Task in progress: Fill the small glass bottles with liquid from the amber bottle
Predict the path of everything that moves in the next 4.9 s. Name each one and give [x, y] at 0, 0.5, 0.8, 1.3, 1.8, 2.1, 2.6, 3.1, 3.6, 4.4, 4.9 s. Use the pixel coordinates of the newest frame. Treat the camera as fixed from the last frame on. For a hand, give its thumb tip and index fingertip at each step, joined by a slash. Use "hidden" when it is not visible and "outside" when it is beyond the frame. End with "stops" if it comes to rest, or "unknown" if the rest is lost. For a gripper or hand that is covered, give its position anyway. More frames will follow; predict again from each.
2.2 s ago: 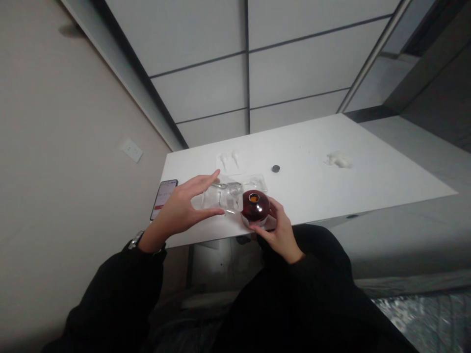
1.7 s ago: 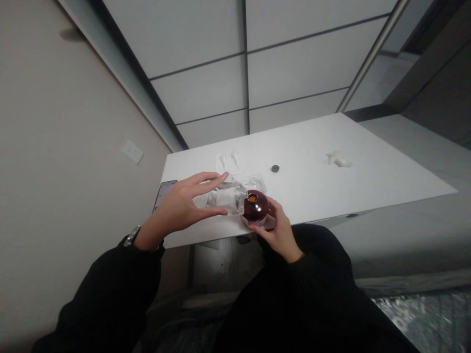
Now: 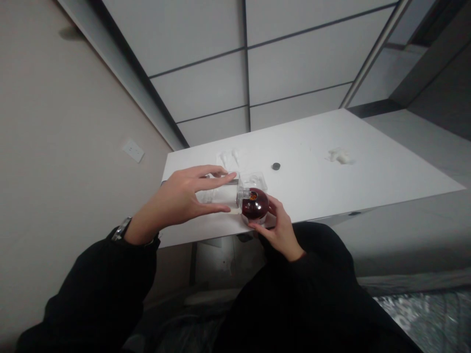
amber bottle: [255, 207] [255, 206] [257, 206] [289, 190] [285, 166] [279, 168] [281, 163] [280, 159] [276, 156] [269, 154] [260, 154]
small clear square glass bottle: [221, 193] [221, 193] [227, 195] [225, 192] [231, 190] stops
left hand: [229, 208]/[236, 177] [229, 207]/[234, 173] [229, 208]/[232, 165] [225, 201]/[218, 184] [230, 200]/[225, 181] [231, 200]/[228, 180] [232, 200]/[229, 180] [232, 200]/[229, 181] [232, 200]/[230, 180] [208, 178]/[207, 166] [207, 176]/[209, 168]
right hand: [248, 225]/[261, 194] [248, 225]/[261, 194] [248, 224]/[263, 194] [277, 205]/[301, 178] [286, 178]/[288, 153] [285, 176]/[276, 155] [286, 171]/[269, 157] [285, 167]/[264, 158] [285, 164]/[258, 158] [284, 158]/[252, 162] [271, 160]/[241, 168]

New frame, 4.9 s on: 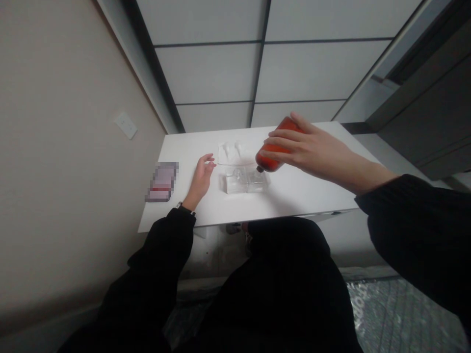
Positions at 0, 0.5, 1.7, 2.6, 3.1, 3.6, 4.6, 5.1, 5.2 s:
amber bottle: [277, 145] [270, 143] [276, 151] [274, 164] stops
black bottle cap: hidden hidden hidden hidden hidden [311, 124] [284, 143] stops
left hand: [211, 162]/[212, 156] [212, 162]/[214, 157] [212, 162]/[214, 159] [245, 181]/[244, 162] [204, 137]/[209, 133] [210, 140]/[214, 139] [210, 139]/[216, 143] stops
right hand: [284, 153]/[254, 157] [267, 157]/[252, 160] [285, 152]/[262, 151] [266, 176]/[274, 155] [275, 167]/[270, 160] [312, 127]/[308, 121] [274, 149]/[277, 146] [276, 147]/[275, 143] [278, 145]/[271, 148]

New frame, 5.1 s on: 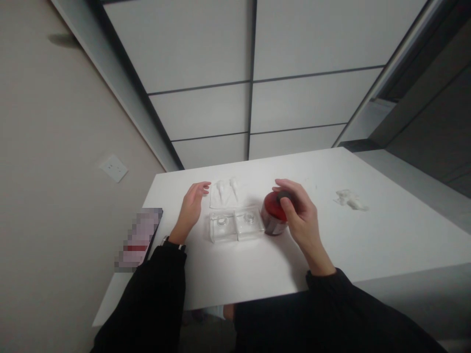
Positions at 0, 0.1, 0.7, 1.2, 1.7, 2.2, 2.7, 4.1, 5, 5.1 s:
white pump top with tube: [220, 187] [220, 187] [219, 187] [212, 196] [219, 218] stops
left hand: [201, 185]/[210, 185] [201, 186]/[210, 185] [229, 190]/[222, 183] [216, 202]/[211, 186] [224, 224]/[221, 212] [228, 229]/[223, 216] [232, 234]/[225, 215] [232, 233]/[225, 215] [228, 224]/[222, 216] [228, 223]/[220, 217]

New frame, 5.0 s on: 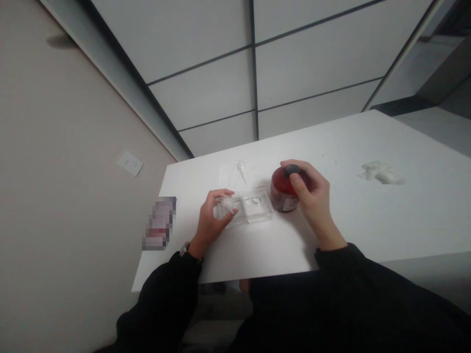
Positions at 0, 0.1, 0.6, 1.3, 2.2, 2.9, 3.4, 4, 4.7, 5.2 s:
white pump top with tube: [227, 204] [227, 204] [227, 204] [232, 206] [232, 206] hidden hidden hidden hidden [242, 198]
white pump top with tube: [241, 169] [241, 169] [241, 169] [241, 169] [245, 176] [249, 194] [253, 197] stops
left hand: [235, 207]/[228, 200] [235, 206]/[227, 201] [234, 206]/[231, 203] [226, 167]/[225, 162] [250, 183]/[242, 166] [259, 203]/[255, 192] [255, 203]/[273, 169] [252, 204]/[271, 164] [255, 205]/[268, 162] [258, 204]/[250, 190]

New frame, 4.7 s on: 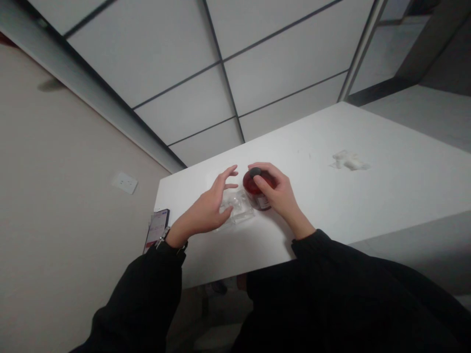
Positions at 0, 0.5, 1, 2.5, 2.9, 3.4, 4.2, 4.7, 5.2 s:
white pump top with tube: hidden [224, 203] [224, 203] [214, 208] [214, 208] [214, 208] [214, 208] [209, 205] [204, 201]
left hand: [235, 208]/[239, 168] [239, 206]/[231, 195] [238, 204]/[238, 197] [225, 227]/[220, 204] [225, 227]/[219, 204] [224, 226]/[217, 204] [225, 226]/[217, 203] [209, 211]/[205, 198] [209, 207]/[206, 194]

